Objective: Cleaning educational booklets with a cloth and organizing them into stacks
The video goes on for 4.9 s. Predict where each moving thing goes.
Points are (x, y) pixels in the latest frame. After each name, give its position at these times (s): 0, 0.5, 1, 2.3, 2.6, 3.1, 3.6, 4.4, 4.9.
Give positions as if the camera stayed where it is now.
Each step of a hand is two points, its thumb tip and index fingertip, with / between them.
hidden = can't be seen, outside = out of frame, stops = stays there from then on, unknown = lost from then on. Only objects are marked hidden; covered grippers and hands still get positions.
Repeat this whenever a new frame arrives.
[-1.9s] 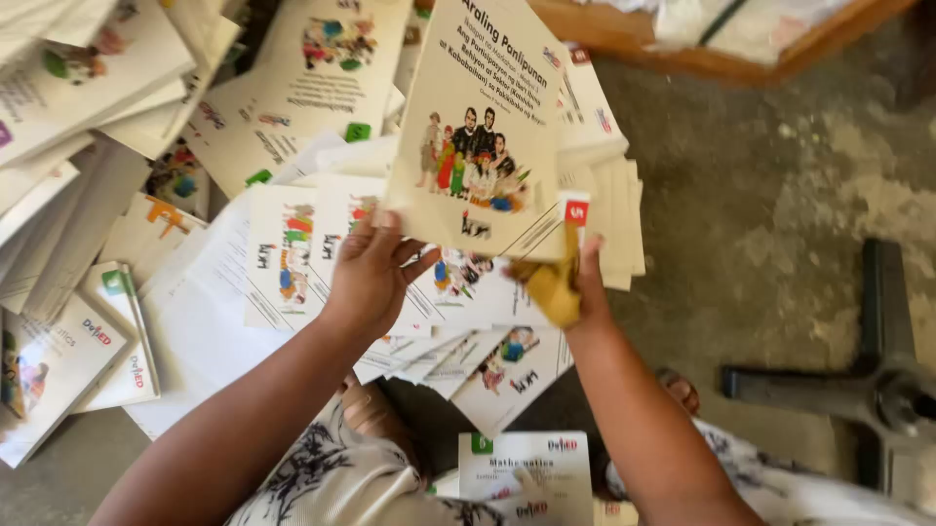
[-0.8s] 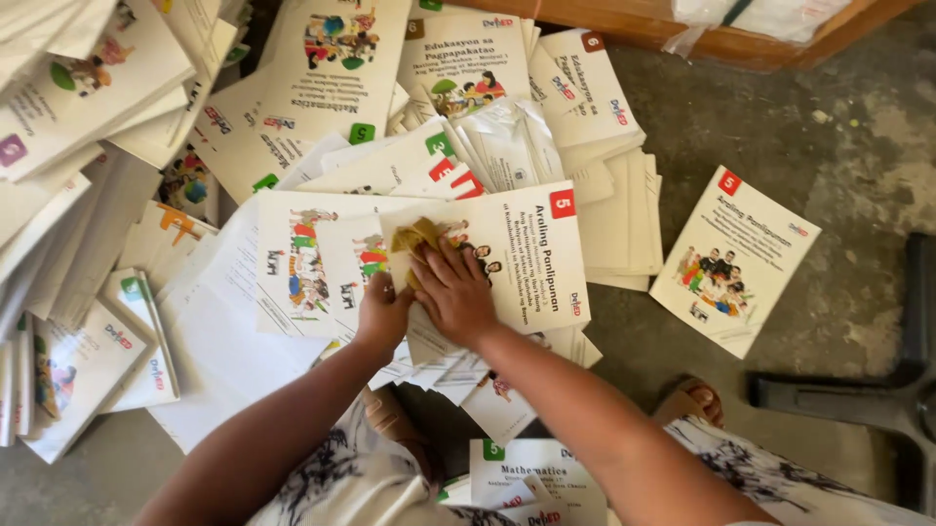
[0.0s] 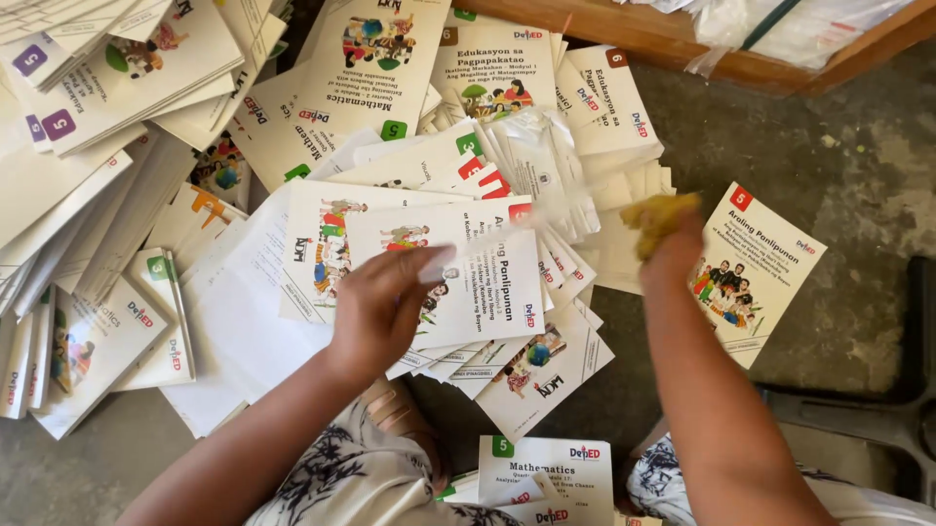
yellow cleaning cloth: (658, 219) (443, 234) (426, 175) (753, 309) (826, 341) (447, 263) (419, 276) (408, 277) (412, 273)
Araling Panlipunan 5 booklet: (483, 241) (454, 255) (446, 246) (744, 206) (762, 292) (736, 295) stops
Araling Panlipunan 5 booklet: (446, 285) (446, 285) (446, 285) (446, 285) (448, 286) (503, 252) (495, 255) (468, 255) (477, 272)
left hand: (437, 276)/(453, 251) (431, 334)/(422, 343) (402, 312)/(399, 321) (495, 274)/(494, 233) (407, 286)/(370, 222) (419, 298)/(414, 272) (404, 295)/(404, 282) (419, 342)/(417, 345) (390, 338)/(395, 325)
right hand: (694, 201)/(663, 205) (431, 252)/(420, 249) (434, 220)/(422, 206) (777, 232)/(769, 235) (809, 284)/(827, 312) (428, 323)/(428, 283) (419, 329)/(403, 299) (417, 320)/(404, 307) (427, 321)/(413, 306)

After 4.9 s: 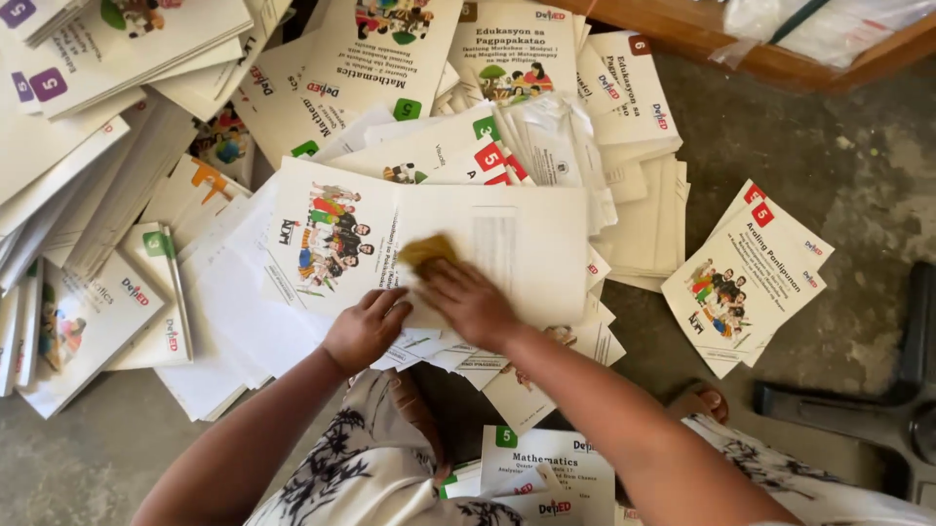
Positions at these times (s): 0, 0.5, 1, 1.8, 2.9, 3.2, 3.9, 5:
yellow cleaning cloth: (427, 254) (509, 270) (620, 325) (795, 246) (744, 265) (466, 245) (659, 246) (587, 239)
Araling Panlipunan 5 booklet: (494, 256) (617, 257) (614, 247) (629, 281) (858, 325) stops
Araling Panlipunan 5 booklet: (336, 234) (336, 234) (336, 234) (336, 234) (493, 248) (508, 262) (553, 176) (476, 256)
left hand: (402, 319)/(408, 307) (481, 325)/(516, 273) (510, 301)/(528, 233) (519, 248)/(515, 246) (420, 236)/(413, 230) (439, 281)/(435, 255) (446, 240)/(460, 216) (422, 292)/(433, 280)
right hand: (441, 303)/(426, 287) (514, 306)/(502, 309) (603, 339)/(610, 286) (741, 244)/(762, 197) (759, 252)/(769, 238) (453, 296)/(445, 256) (658, 248)/(657, 244) (577, 283)/(563, 258)

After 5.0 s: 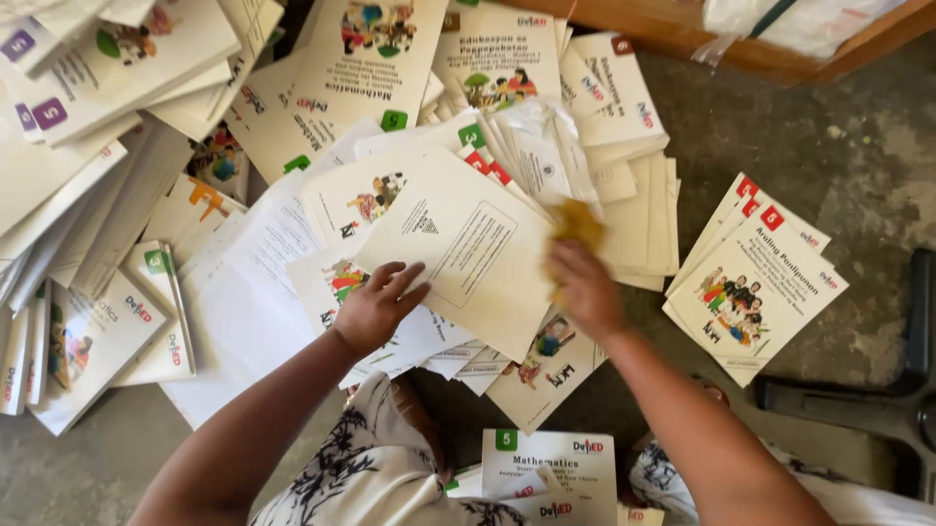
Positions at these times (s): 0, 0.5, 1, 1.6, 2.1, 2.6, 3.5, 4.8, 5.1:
yellow cleaning cloth: (575, 234) (647, 314) (804, 407) (494, 259) (464, 213) (801, 161) (407, 221) (479, 232) (424, 252)
Araling Panlipunan 5 booklet: (461, 256) (604, 180) (765, 306) (750, 303) stops
Araling Panlipunan 5 booklet: (344, 292) (344, 292) (428, 288) (478, 267) (467, 257) (535, 220) hidden (467, 249) (458, 233)
Araling Panlipunan 5 booklet: hidden hidden (507, 233) (518, 190) (498, 156) hidden hidden hidden hidden
Araling Panlipunan 5 booklet: hidden hidden hidden (517, 156) (541, 179) (588, 225) (495, 249) (596, 239) (596, 239)
left hand: (413, 294)/(423, 282) (489, 211)/(505, 203) (395, 277)/(351, 240) (420, 292)/(409, 251) (418, 290)/(398, 265) (445, 265)/(470, 254) (411, 289)/(430, 266) (415, 278)/(402, 260) (394, 275)/(388, 265)
right hand: (567, 278)/(551, 253) (629, 266)/(632, 239) (767, 335)/(805, 351) (450, 281)/(450, 254) (440, 248)/(428, 218) (806, 156)/(801, 160) (420, 294)/(400, 268) (468, 234)/(457, 201) (417, 296)/(392, 268)

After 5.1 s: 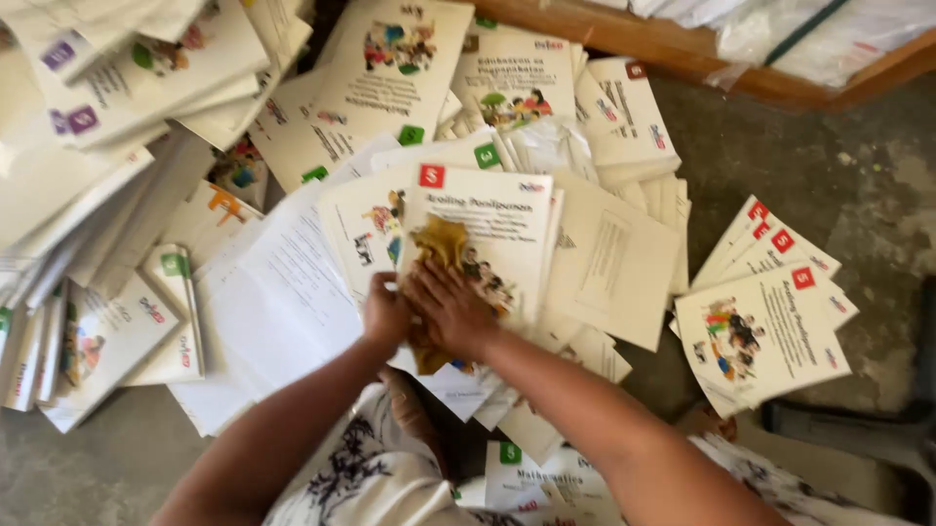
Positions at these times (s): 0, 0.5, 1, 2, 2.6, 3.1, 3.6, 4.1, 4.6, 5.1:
yellow cleaning cloth: (436, 270) (492, 353) (492, 353) (432, 246) (717, 167) (487, 236) (626, 295) (702, 374) (780, 335) (475, 242)
Araling Panlipunan 5 booklet: (475, 256) (499, 197) (786, 280) (762, 336) (762, 336) (762, 336) (762, 336) (762, 336) hidden hidden
Araling Panlipunan 5 booklet: hidden (453, 307) (451, 274) (475, 254) (484, 225) (484, 284) (512, 278) (710, 238) (752, 319) (752, 319)
Araling Panlipunan 5 booklet: (611, 260) (611, 260) (611, 260) (611, 260) (611, 260) (611, 260) (611, 260) (593, 298) (576, 268) (479, 269)
left hand: (405, 291)/(399, 281) (368, 246)/(362, 248) (418, 286)/(399, 252) (402, 304)/(386, 270) (434, 325)/(460, 318) (425, 364)/(426, 359) (408, 316)/(411, 312) (571, 274)/(548, 257) (500, 267)/(501, 263) (406, 341)/(397, 314)
right hand: (428, 314)/(405, 285) (532, 303)/(581, 239) (792, 344)/(826, 334) (414, 261)/(413, 215) (792, 170)/(773, 137) (459, 280)/(446, 246) (649, 269)/(636, 262) (731, 313)/(741, 320) (801, 306)/(819, 301) (449, 267)/(441, 242)

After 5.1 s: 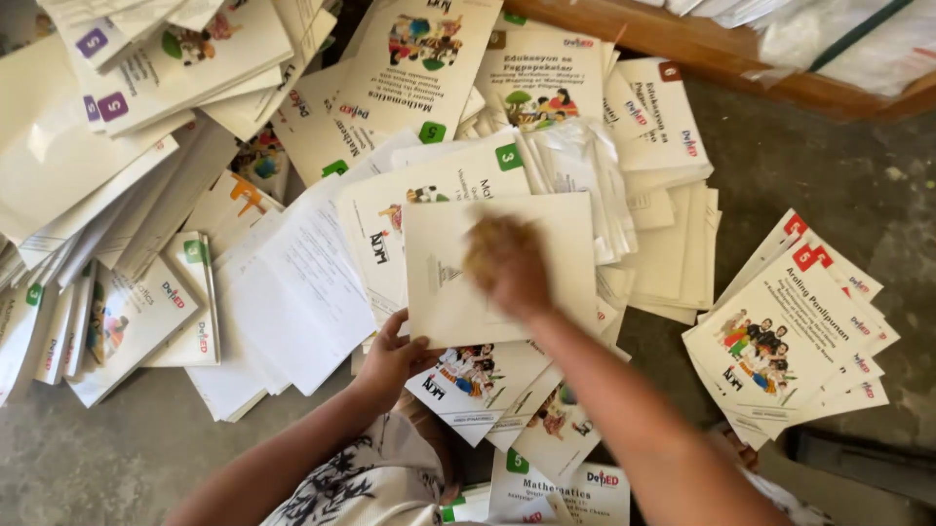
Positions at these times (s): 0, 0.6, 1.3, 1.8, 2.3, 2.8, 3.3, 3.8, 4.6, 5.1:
yellow cleaning cloth: (497, 243) (624, 235) (539, 183) (569, 290) (530, 281) (490, 272) (451, 263) (433, 290) (471, 257) (545, 299)
Araling Panlipunan 5 booklet: (500, 270) (489, 203) (503, 266) (529, 264) (668, 279) (774, 345) stops
Araling Panlipunan 5 booklet: (471, 380) (471, 380) (471, 380) (471, 380) (471, 380) (489, 329) (505, 262) (498, 256) (531, 273) (531, 279)
left hand: (422, 339)/(415, 311) (430, 295)/(440, 261) (442, 346)/(441, 348) (448, 341)/(444, 345) (544, 343)/(538, 323) (414, 327)/(402, 309) (440, 326)/(438, 283) (408, 286)/(408, 278) (463, 338)/(460, 343) (462, 333)/(471, 319)
right hand: (470, 266)/(463, 241) (626, 261)/(608, 236) (519, 229)/(514, 215) (577, 316)/(559, 300) (727, 327)/(703, 323) (851, 386)/(907, 416) (457, 307)/(446, 274) (448, 330)/(423, 300) (479, 291)/(456, 266) (556, 322)/(533, 306)

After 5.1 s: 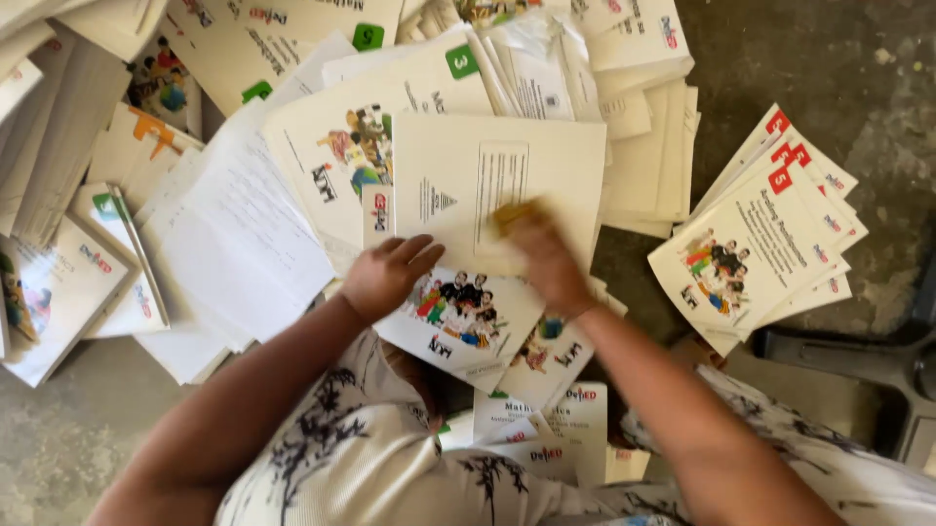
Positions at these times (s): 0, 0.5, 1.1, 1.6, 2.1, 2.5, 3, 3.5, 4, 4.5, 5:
yellow cleaning cloth: (515, 219) (600, 245) (714, 310) (778, 346) (791, 260) (481, 155) (352, 161) (590, 121) (716, 54) (456, 80) (613, 133)
Araling Panlipunan 5 booklet: (497, 197) (611, 149) (782, 180) (769, 248) stops
Araling Panlipunan 5 booklet: (461, 314) (461, 314) (461, 314) (528, 332) (505, 291) (399, 151) (424, 161) (413, 147) (375, 22) (467, 172) (469, 143)
left hand: (429, 264)/(437, 248) (494, 194)/(506, 190) (500, 278)/(494, 239) (489, 320)/(509, 246) (452, 260)/(447, 237) (362, 235)/(322, 194) (369, 241)/(352, 226) (348, 203)/(312, 189) (276, 161)/(300, 152) (403, 246)/(388, 250) (402, 217)/(408, 213)
right hand: (528, 243)/(503, 228) (633, 230)/(615, 189) (749, 244)/(750, 240) (785, 301)/(839, 350) (790, 243)/(805, 239) (468, 200)/(468, 171) (365, 200)/(339, 156) (583, 144)/(585, 104) (742, 53)/(738, 45) (422, 152)/(409, 112) (587, 167)/(584, 135)

